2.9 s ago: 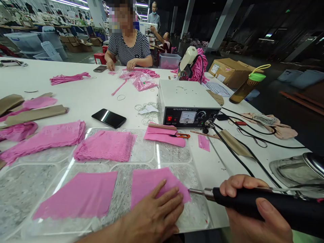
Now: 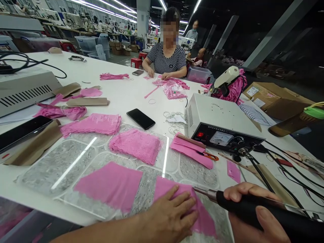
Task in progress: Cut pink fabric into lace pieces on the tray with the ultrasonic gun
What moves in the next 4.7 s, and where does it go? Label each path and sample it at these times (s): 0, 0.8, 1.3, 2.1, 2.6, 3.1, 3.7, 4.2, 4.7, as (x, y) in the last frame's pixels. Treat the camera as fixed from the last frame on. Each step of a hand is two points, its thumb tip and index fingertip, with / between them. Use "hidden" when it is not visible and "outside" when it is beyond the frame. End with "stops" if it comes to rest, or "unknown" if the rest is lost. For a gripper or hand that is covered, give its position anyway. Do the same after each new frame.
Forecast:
black handheld ultrasonic gun: (263, 211) (259, 207) (246, 204) (222, 200) (203, 189) (205, 188) (203, 209) (205, 215) (216, 212)
left hand: (196, 232)/(198, 212) (196, 233)/(197, 214) (197, 238)/(196, 217) (161, 213)/(165, 199) (162, 214)/(164, 199) (162, 213)/(164, 200) (142, 237)/(149, 227) (138, 239)/(147, 234) outside/(146, 237)

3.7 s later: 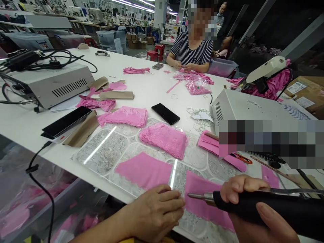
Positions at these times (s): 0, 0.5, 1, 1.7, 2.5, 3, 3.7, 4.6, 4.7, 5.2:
black handheld ultrasonic gun: (263, 208) (266, 214) (281, 213) outside outside (307, 240) (272, 227) (256, 214) (254, 211) (254, 208)
left hand: (181, 221)/(186, 213) (177, 221)/(184, 218) (179, 226)/(183, 221) (194, 229)/(198, 217) (191, 234)/(198, 223) outside/(191, 230) (182, 236)/(187, 228) (187, 242)/(190, 224) outside/(192, 224) outside/(192, 224)
right hand: (263, 201)/(249, 193) (258, 212)/(243, 199) (289, 211)/(269, 197) outside unknown

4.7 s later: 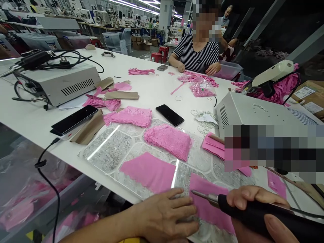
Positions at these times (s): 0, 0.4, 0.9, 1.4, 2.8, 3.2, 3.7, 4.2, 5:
black handheld ultrasonic gun: (263, 216) (263, 213) (267, 208) (267, 208) (267, 222) (234, 218) (229, 212) (226, 211) (221, 209)
left hand: outside/(197, 226) outside/(197, 227) outside/(198, 226) outside/(197, 225) (160, 187)/(169, 180) (158, 193)/(167, 186) (157, 192)/(167, 186) (157, 192)/(167, 185) (149, 199)/(158, 194)
right hand: (269, 213)/(263, 204) (260, 207)/(254, 202) (260, 202)/(256, 192) (252, 196)/(251, 192) (298, 229)/(282, 214) (250, 223)/(235, 207) (233, 213)/(223, 200) (231, 211)/(222, 198) (230, 210)/(218, 196)

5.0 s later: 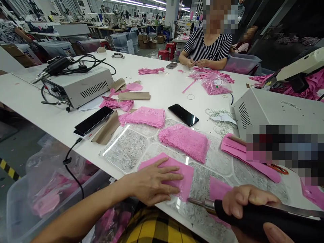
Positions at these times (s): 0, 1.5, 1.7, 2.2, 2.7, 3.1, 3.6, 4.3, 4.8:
black handheld ultrasonic gun: (261, 219) hidden (165, 169) (151, 164) (151, 164) (153, 158) (164, 154) (164, 155) (161, 154)
left hand: (170, 200)/(177, 195) (130, 163)/(146, 166) (131, 165)/(145, 168) (131, 165)/(141, 171) stops

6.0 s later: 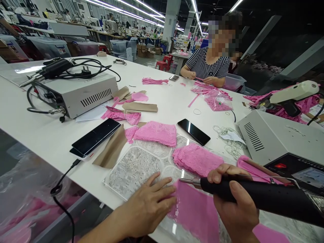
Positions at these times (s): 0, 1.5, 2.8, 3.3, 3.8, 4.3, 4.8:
black handheld ultrasonic gun: (253, 193) (235, 197) (233, 201) (225, 202) outside outside outside
left hand: (169, 207)/(177, 203) (166, 225)/(171, 209) (155, 229)/(164, 213) (150, 229)/(160, 215) (157, 225)/(172, 220) (189, 242)/(199, 236) (187, 213)/(195, 206)
right hand: (231, 180)/(230, 176) (227, 188)/(225, 182) (222, 191)/(218, 185) (208, 193)/(209, 190) outside/(300, 230) outside outside

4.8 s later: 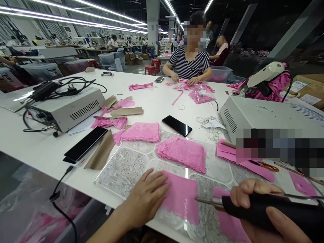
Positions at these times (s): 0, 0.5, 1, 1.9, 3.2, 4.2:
black handheld ultrasonic gun: (263, 210) (232, 182) (232, 180) (253, 185) (273, 201) (278, 221)
left hand: (164, 195)/(172, 188) (163, 190)/(169, 180) stops
right hand: (273, 207)/(260, 197) (215, 172)/(213, 168) (208, 170)/(210, 169) (227, 173)/(227, 171) (257, 189)/(252, 185) (270, 215)/(258, 206)

